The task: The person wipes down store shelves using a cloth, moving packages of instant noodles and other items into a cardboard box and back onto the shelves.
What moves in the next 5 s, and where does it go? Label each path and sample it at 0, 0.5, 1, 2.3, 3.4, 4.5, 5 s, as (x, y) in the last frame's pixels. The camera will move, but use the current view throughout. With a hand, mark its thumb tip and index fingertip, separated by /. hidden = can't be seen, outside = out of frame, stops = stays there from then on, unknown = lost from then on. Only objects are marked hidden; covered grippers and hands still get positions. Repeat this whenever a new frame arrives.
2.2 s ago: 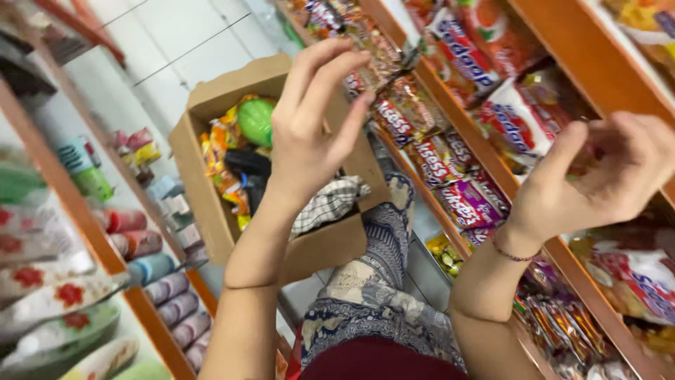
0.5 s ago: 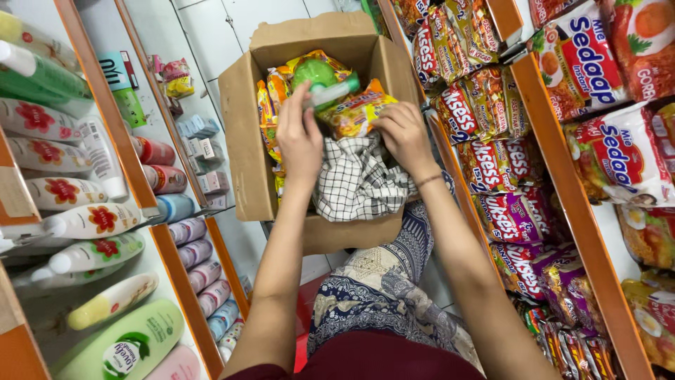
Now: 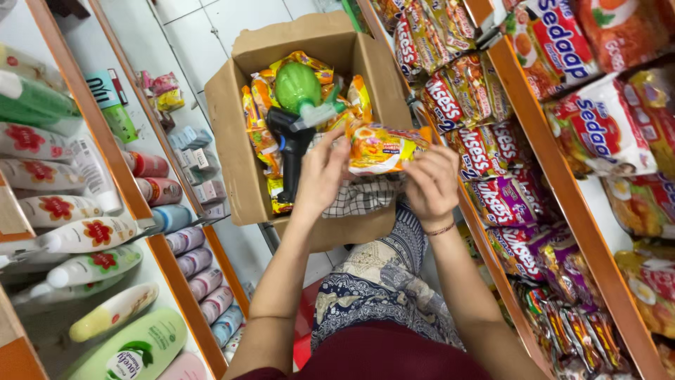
open cardboard box: (311, 132) (311, 132) (311, 132) (311, 132) (329, 132) (325, 136) (325, 136)
black-and-white checkered cloth: (359, 194) (359, 194) (359, 194) (359, 194) (359, 194) (305, 188) (369, 155)
yellow-orange Mie Sedaap noodle packet: (385, 149) (489, 175) outside outside hidden hidden hidden
left hand: (346, 145)/(343, 129) (431, 199)/(429, 123) outside outside (265, 153)/(252, 120) (279, 130)/(277, 128) (349, 169)/(350, 135)
right hand: (413, 164)/(407, 162) (496, 191)/(536, 150) outside outside (388, 140)/(393, 137) (345, 180)/(360, 160) (367, 168)/(369, 146)

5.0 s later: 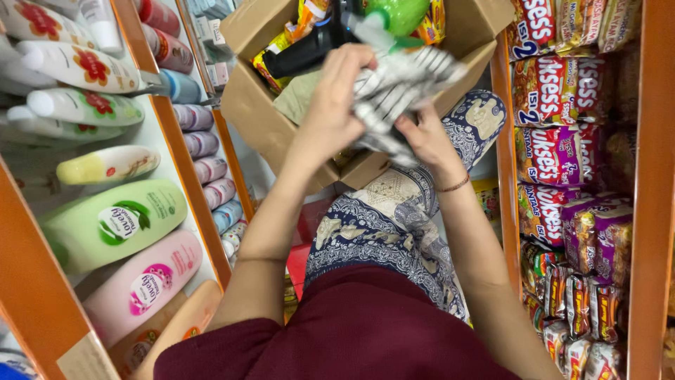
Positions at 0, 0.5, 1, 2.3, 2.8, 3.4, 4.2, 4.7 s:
black-and-white checkered cloth: (401, 93) (446, 49) (414, 59) stops
olive-green cloth: (298, 97) (353, 99) (295, 68) (310, 87) (446, 125) (588, 207) outside (580, 239)
green Mie Sedaap noodle packet: hidden (331, 138) (331, 138) (386, 103) (517, 152) (623, 216) (617, 224) outside
yellow-orange Mie Sedaap noodle packet: hidden hidden (347, 95) hidden (333, 113) stops
left hand: (376, 107)/(383, 65) (324, 118)/(328, 68) (266, 83)/(273, 65) (296, 136)/(319, 86) (440, 166)/(443, 110) (533, 254)/(580, 219) (633, 210)/outside (534, 254)/(578, 231)
right hand: (394, 113)/(400, 89) (450, 75)/(451, 59) (371, 108)/(359, 94) (423, 51)/(452, 63) (588, 194)/(540, 121) (604, 239)/(611, 200) (639, 233)/(598, 178) outside

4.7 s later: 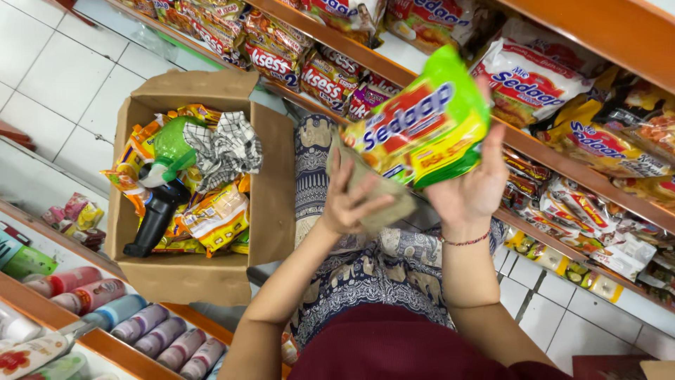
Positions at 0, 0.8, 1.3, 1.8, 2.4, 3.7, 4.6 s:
black-and-white checkered cloth: (225, 148) (225, 148) (225, 148) (225, 148) (225, 148) (292, 195) (262, 196)
olive-green cloth: (374, 190) (383, 194) (360, 147) (320, 196) (212, 196) (190, 229) (190, 229)
green Mie Sedaap noodle packet: (420, 125) (422, 133) (377, 131) (347, 127) (297, 160) (279, 143) (326, 137)
left hand: (384, 215)/(376, 183) (374, 218)/(394, 203) (391, 173)/(385, 125) (364, 208)/(373, 196) (250, 186)/(225, 181) (328, 220)/(346, 210) (271, 215)/(285, 185)
right hand: (507, 122)/(482, 75) (454, 131)/(433, 116) (408, 154)/(387, 140) (406, 118)/(364, 108) (323, 135)/(303, 128) (325, 134)/(295, 147) (395, 117)/(351, 102)

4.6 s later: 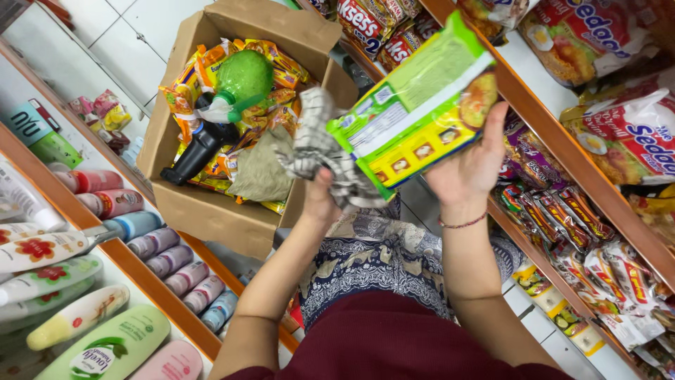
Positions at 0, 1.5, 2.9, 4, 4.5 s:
black-and-white checkered cloth: (322, 153) (373, 147) (269, 128) stops
green Mie Sedaap noodle packet: (417, 108) (384, 104) (344, 109) (341, 104) (339, 93)
left hand: (326, 176)/(346, 148) (406, 162)/(400, 120) (312, 128)/(311, 111) (297, 116)/(302, 101) (222, 131)/(210, 118)
right hand: (506, 104)/(459, 74) (418, 135)/(384, 120) (388, 129)/(426, 74) (399, 149)/(389, 147) (389, 131)/(372, 109)

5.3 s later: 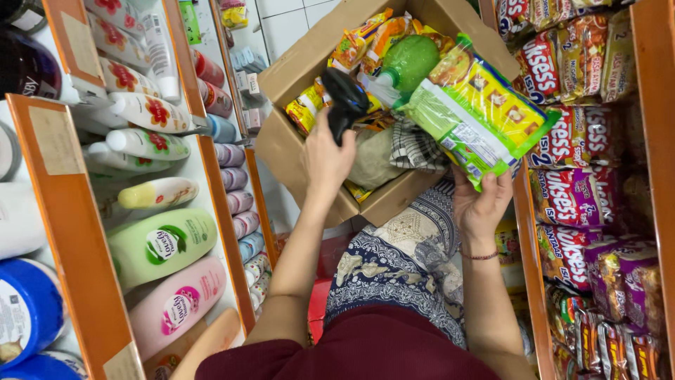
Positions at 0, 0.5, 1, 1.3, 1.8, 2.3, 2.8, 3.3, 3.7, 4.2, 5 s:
black barcode scanner: (343, 102) (453, 165) (495, 213) (491, 212) (428, 107) (416, 123) stops
green Mie Sedaap noodle packet: (480, 113) (525, 95) (540, 104) (539, 105) (542, 113) (564, 154) outside outside outside outside outside
left hand: (348, 128)/(328, 104) (422, 199)/(424, 175) (447, 243)/(455, 202) (448, 241)/(453, 201) (411, 142)/(400, 100) (520, 201)/(518, 149) (583, 266)/(612, 228) outside outside outside outside
right hand: (492, 173)/(492, 147) (524, 161)/(529, 136) (542, 167)/(546, 140) (543, 165)/(546, 140) (534, 172)/(538, 152) (495, 226)/(505, 209) (655, 304)/outside outside outside outside outside

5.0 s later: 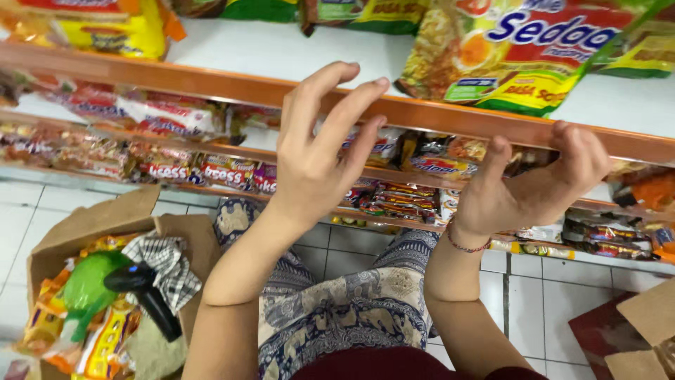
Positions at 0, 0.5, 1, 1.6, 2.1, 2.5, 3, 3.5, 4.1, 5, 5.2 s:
black barcode scanner: (145, 293) (145, 293) (111, 320) (84, 314) (64, 317) (64, 317) (64, 317) (64, 317) (64, 317) hidden hidden
yellow-orange Mie Sedaap noodle packet: (109, 340) (109, 340) (109, 340) (113, 318) (84, 351) (71, 335) (156, 302) (194, 273) (185, 210) (72, 40) outside
left hand: (379, 115)/(376, 83) (255, 238)/(235, 220) (148, 317)/(137, 319) (119, 324)/(84, 338) (105, 345)/(81, 353) (60, 367)/outside (70, 376)/(100, 328) (157, 276)/(159, 267) (125, 226)/(118, 211) (77, 134)/outside (54, 73)/outside
right hand: (497, 125)/(565, 123) (261, 190)/(263, 176) (152, 287)/(138, 281) (126, 322)/(114, 320) (130, 354)/(80, 345) (114, 327)/(105, 308) (149, 281)/(138, 268) (193, 240)/(195, 244) (212, 254)/(216, 188) (166, 109)/(202, 36) (182, 48)/(216, 17)

